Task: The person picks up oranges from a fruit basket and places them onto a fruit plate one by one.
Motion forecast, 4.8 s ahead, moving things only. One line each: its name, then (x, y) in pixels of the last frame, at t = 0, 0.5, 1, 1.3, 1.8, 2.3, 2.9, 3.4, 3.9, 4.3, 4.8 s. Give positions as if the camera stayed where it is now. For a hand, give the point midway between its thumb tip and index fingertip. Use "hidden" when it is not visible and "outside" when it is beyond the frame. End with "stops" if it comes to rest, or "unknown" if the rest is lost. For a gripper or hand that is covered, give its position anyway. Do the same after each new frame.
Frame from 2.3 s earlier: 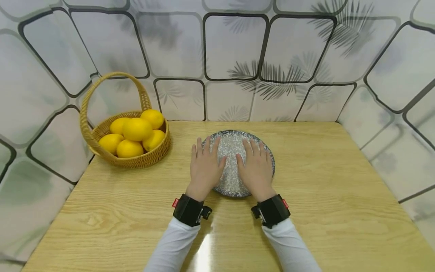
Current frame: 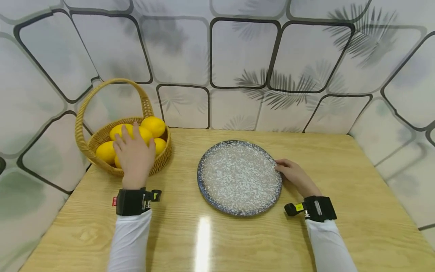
yellow lemon-like fruit: (141, 135) (140, 136) (138, 134) (144, 125) (204, 134) (217, 145) (219, 151) stops
left hand: (143, 130) (141, 132) (139, 130) (149, 122) (206, 131) (219, 144) (221, 150) (220, 149) (220, 151) (219, 149) (216, 146)

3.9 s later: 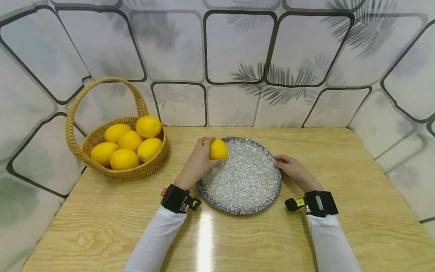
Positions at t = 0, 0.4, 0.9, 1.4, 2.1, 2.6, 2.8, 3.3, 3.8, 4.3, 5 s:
yellow lemon-like fruit: (124, 159) (124, 159) (124, 159) (124, 159) (124, 159) (124, 159) (124, 159) (124, 159) (125, 158) (125, 157) (129, 147)
left hand: (218, 149) (216, 148) (213, 144) (205, 136) (154, 123) (143, 137) (138, 142) (131, 150) (126, 150) (131, 150) (136, 144)

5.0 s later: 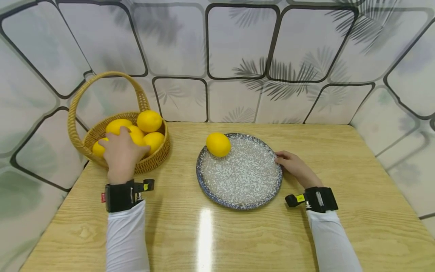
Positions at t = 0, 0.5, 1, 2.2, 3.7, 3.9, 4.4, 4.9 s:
yellow lemon-like fruit: (130, 143) (141, 136) (158, 133) (161, 131) (187, 136) (190, 136) (203, 141) (216, 146)
left hand: (138, 139) (148, 132) (162, 130) (166, 129) (191, 134) (195, 135) (207, 141) (218, 147)

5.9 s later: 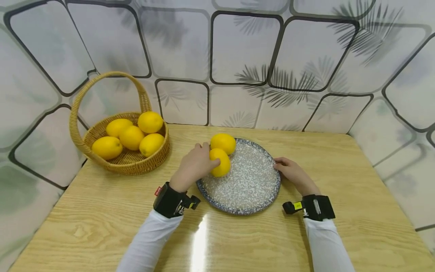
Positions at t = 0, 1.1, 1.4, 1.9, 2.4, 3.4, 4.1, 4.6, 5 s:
left hand: (213, 153) (211, 153) (210, 152) (210, 153) (209, 153) (208, 152) (201, 146) (197, 141) (193, 137)

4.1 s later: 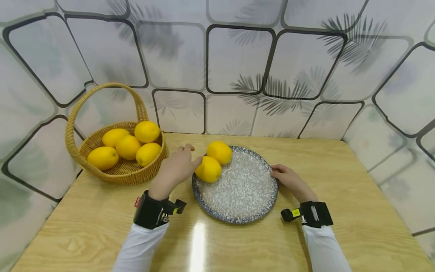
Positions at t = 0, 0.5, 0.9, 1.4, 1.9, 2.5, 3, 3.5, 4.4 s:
left hand: (198, 154) (194, 149) (190, 145) (191, 142) (186, 140) (174, 136) (161, 133) (153, 132) (140, 140)

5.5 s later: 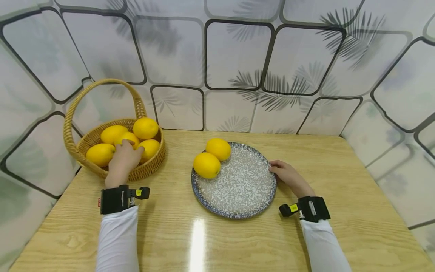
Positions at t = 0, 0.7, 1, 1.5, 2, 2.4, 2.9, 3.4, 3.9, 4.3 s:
yellow lemon-like fruit: (148, 150) (147, 150) (148, 150) (147, 150) (147, 150) (147, 150) (145, 151) (145, 148) (145, 143) (148, 137)
left hand: (137, 145) (144, 146) (144, 145) (143, 146) (143, 146) (145, 145) (145, 147) (146, 146) (145, 139) (148, 134)

